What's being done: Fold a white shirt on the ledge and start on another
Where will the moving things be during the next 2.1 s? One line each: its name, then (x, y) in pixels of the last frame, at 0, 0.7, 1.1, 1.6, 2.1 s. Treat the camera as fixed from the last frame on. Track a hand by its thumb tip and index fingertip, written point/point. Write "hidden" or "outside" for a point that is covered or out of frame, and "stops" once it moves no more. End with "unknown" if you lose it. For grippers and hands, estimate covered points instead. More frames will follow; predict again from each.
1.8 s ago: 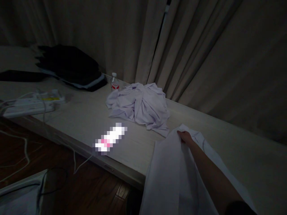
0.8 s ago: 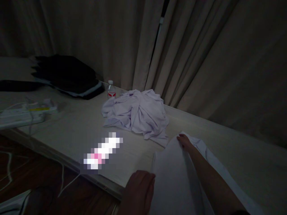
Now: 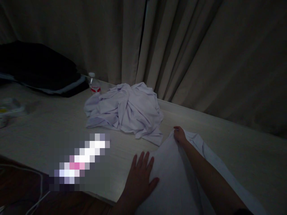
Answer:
white button-up shirt: (184, 182) (184, 183) (186, 182) (186, 181) (190, 178)
left hand: (157, 180)/(155, 159) (156, 178)/(155, 158) (155, 178)/(155, 159) (155, 178)/(154, 159) (183, 141)/(180, 133)
right hand: (175, 131)/(174, 128) (179, 128)/(175, 126) (176, 131)/(172, 128) (177, 131)/(175, 130) (178, 132)/(177, 132)

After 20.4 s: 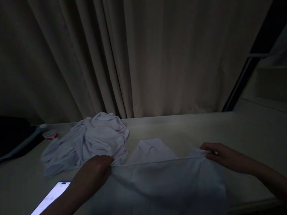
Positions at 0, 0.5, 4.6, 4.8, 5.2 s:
white button-up shirt: (157, 182) (155, 159) (154, 185) (154, 185) (156, 175)
left hand: (106, 167)/(113, 166) (131, 140)/(132, 141) unknown
right hand: (205, 154)/(201, 156) (176, 138)/(174, 138) (210, 195)/(210, 200) (193, 164)/(192, 163) (171, 150)/(170, 150)

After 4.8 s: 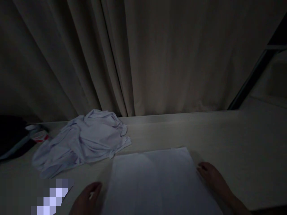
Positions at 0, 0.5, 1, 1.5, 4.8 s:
white button-up shirt: (157, 184) (158, 175) (156, 177) (156, 178) (165, 200)
right hand: (198, 169)/(197, 167) (175, 151)/(174, 151) (176, 149)/(175, 149) (174, 147)/(174, 148) outside

